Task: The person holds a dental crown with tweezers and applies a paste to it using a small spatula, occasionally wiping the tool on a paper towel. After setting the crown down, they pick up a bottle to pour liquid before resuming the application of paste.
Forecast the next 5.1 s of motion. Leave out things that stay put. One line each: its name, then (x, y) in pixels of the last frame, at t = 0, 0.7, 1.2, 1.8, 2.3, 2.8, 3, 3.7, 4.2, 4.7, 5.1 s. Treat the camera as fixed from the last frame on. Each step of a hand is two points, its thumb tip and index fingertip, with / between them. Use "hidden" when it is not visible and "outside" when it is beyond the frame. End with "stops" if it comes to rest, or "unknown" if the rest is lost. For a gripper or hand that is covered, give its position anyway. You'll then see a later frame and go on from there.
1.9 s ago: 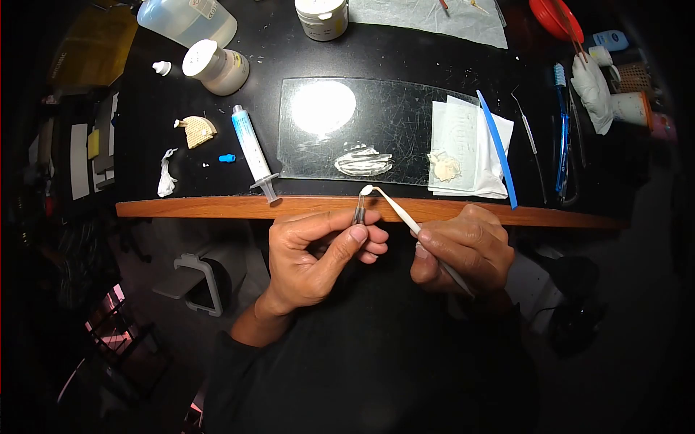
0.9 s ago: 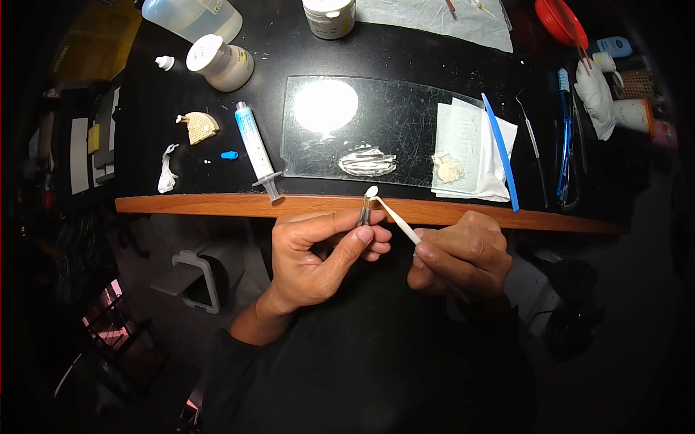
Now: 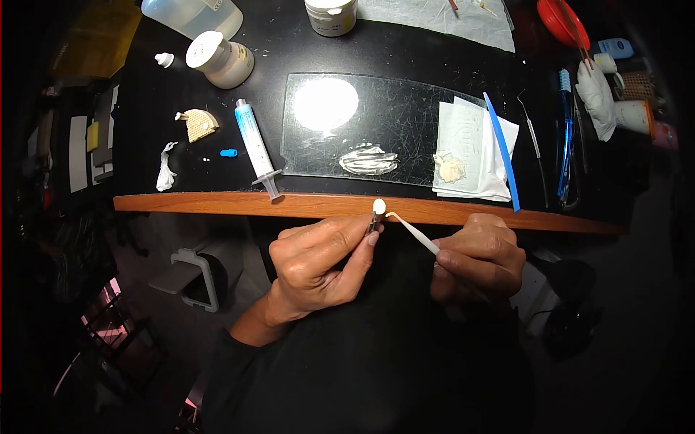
white dental spatula: (435, 250) (436, 243) (429, 244) (443, 243) (446, 246) (447, 250) (461, 254) (485, 228) (508, 229) (538, 185) (560, 209)
metal tweezers: (374, 224) (373, 222) (373, 221) (375, 225) (376, 225) (377, 224) (377, 221) (368, 230) (121, 150) (115, 20) hidden
white dental crown: (379, 206) (378, 205) (378, 204) (381, 209) (381, 209) (384, 206) (383, 205) (383, 213) (114, 106) hidden hidden
large translucent bottle with yellow label: (195, 14) (195, 14) (195, 14) (195, 14) (195, 14) (195, 14) (195, 14) (195, 14) (195, 14) (195, 3) (152, 10)
left hand: (368, 231)/(377, 212) (368, 229)/(376, 212) (369, 228)/(377, 211) (370, 230)/(377, 217) (370, 231)/(377, 217) (368, 230)/(378, 211) (368, 231)/(376, 211) (366, 239)/(374, 228) (160, 138)/(149, 144) (188, 4)/(128, 27) (152, 22)/(79, 62)
right hand: (429, 259)/(437, 258) (428, 249)/(434, 248) (423, 251)/(429, 250) (444, 246)/(447, 243) (440, 251)/(446, 246) (445, 253)/(449, 249) (464, 253)/(468, 248) (477, 226)/(480, 216) (495, 256)/(491, 213) (510, 177)/(500, 158) (496, 207)/(538, 193)

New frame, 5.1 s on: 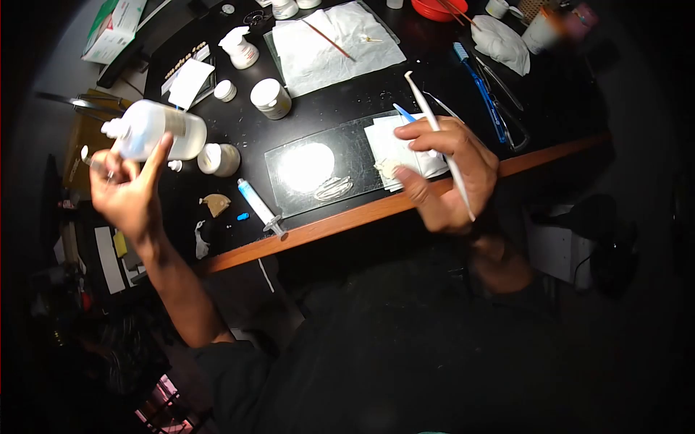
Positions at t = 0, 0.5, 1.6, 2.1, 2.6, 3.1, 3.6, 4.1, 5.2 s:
white dental spatula: (443, 143) (313, 141) (484, 166) (471, 164) (499, 143) (222, 121) (235, 75) (246, 45) (344, 19)
metal tweezers: (103, 171) (114, 167) (177, 141) (155, 167) (140, 189) (129, 224) (149, 272) (137, 231) (113, 173)
white dental crown: (85, 152) (94, 140) (176, 123) (150, 145) (131, 168) (118, 205) (136, 252) (127, 214) (105, 161)
large translucent bottle with yellow label: (161, 132) (188, 129) (464, 177) (459, 178) (470, 160) (185, 143) (161, 167) (176, 170) (176, 170)
small white bottle cap: (176, 165) (176, 165) (176, 165) (176, 165) (176, 165) (176, 165) (176, 165) (176, 165) (144, 165)
left hand: (167, 141)/(125, 168) (202, 142)/(139, 165) (213, 151)/(180, 160) (197, 165)/(165, 181) (175, 176)/(153, 197) (152, 210)/(141, 234) (167, 257)/(158, 276) (162, 220)/(147, 239) (143, 165)/(125, 181)
right hand: (397, 170)/(415, 144) (258, 194)/(288, 140) (476, 200)/(458, 156) (471, 196)/(445, 155) (466, 191)/(480, 152) (190, 200)/(192, 129) (164, 196)/(162, 156) (230, 73)/(238, 59) (316, 51)/(345, 45)

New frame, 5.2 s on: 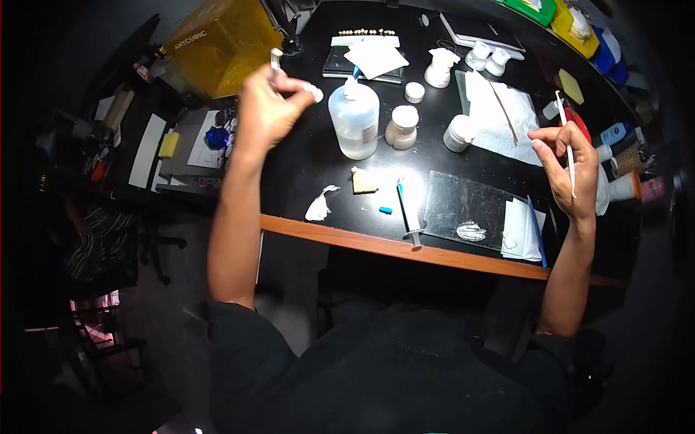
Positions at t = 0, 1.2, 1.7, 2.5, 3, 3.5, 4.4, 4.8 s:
white dental spatula: (568, 141) (536, 275) stops
metal tweezers: (275, 72) (283, 75) (278, 74) (269, 88) (427, 256) (474, 275) stops
white dental crown: (276, 53) (282, 40) (277, 47) (265, 54) (430, 241) (479, 263) stops
small white bottle cap: (315, 93) (342, 80) (352, 87) (358, 87) (369, 90) stops
left hand: (312, 92)/(284, 90) (325, 80)/(300, 95) (316, 84)/(293, 96) (307, 90)/(294, 103) (434, 260)/(422, 264) (468, 283)/(479, 264) stops
right hand: (538, 141)/(558, 155) (535, 274)/(528, 265) (531, 271)/(525, 262) (530, 272)/(528, 265) (531, 275)/(528, 264) (528, 275)/(529, 267) stops

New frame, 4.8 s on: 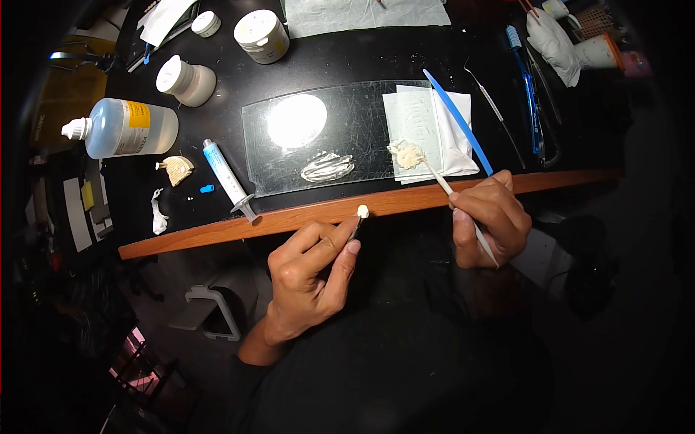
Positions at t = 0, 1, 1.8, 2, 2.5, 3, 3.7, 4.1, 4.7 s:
white dental spatula: (460, 207) (426, 237) (406, 234) (407, 236) (407, 236) (420, 229) (442, 222) (419, 238) (433, 228)
right hand: (463, 213)/(455, 199) (435, 242)/(430, 243) (414, 240)/(407, 241) (415, 239)/(408, 242) (415, 241)/(409, 243) (428, 237)/(424, 233) (445, 233)/(445, 221) (418, 245)/(417, 242) (434, 231)/(435, 227)

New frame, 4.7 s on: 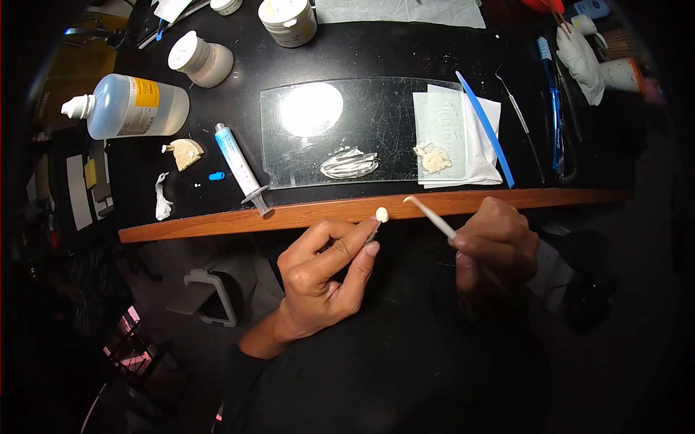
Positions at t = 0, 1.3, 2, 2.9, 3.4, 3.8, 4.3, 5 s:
white dental spatula: (456, 239) (436, 243) (436, 247) (433, 244) (432, 246) (432, 242) (427, 245) (426, 239)
metal tweezers: (374, 232) (374, 234) (374, 233) (368, 228) (366, 226) (361, 225) stops
white dental crown: (381, 215) (382, 215) (381, 214) (375, 210) (373, 208) (370, 206) stops
left hand: (370, 243)/(375, 218) (371, 242)/(376, 219) (371, 242)/(375, 218) (366, 238)/(368, 214) (361, 237)/(366, 211) (357, 238)/(367, 213) stops
right hand: (456, 241)/(459, 239) (438, 251)/(438, 251) (438, 254)/(438, 253) (430, 258)/(434, 251) (430, 258)/(432, 254) (426, 265)/(433, 253) (420, 268)/(426, 254) (425, 254)/(430, 249)

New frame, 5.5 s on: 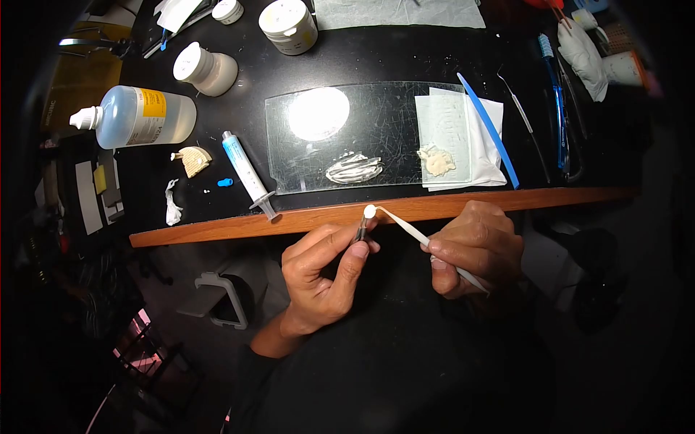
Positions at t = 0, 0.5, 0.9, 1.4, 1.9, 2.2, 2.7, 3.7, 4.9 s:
white dental spatula: (430, 244) (448, 237) (483, 217) (434, 252) (435, 247) (455, 250) (452, 254) (436, 246) (435, 246)
metal tweezers: (362, 230) (364, 234) (371, 237) (364, 232) (365, 233) (378, 248) (380, 249) (361, 230) (362, 231)
white dental crown: (369, 212) (369, 215) (377, 219) (369, 214) (371, 216) (384, 232) (384, 234) (370, 215) (370, 215)
left hand: (361, 244)/(368, 218) (366, 246)/(371, 223) (372, 251)/(381, 227) (361, 248)/(377, 224) (363, 249)/(378, 226) (379, 256)/(385, 233) (378, 257)/(384, 235) (357, 244)/(376, 226) (359, 245)/(377, 223)
right hand: (430, 259)/(434, 252) (449, 242)/(450, 239) (480, 221)/(482, 209) (437, 254)/(435, 253) (437, 249)/(436, 248) (455, 254)/(457, 252) (453, 257)/(452, 256) (437, 251)/(436, 250) (435, 255)/(437, 254)

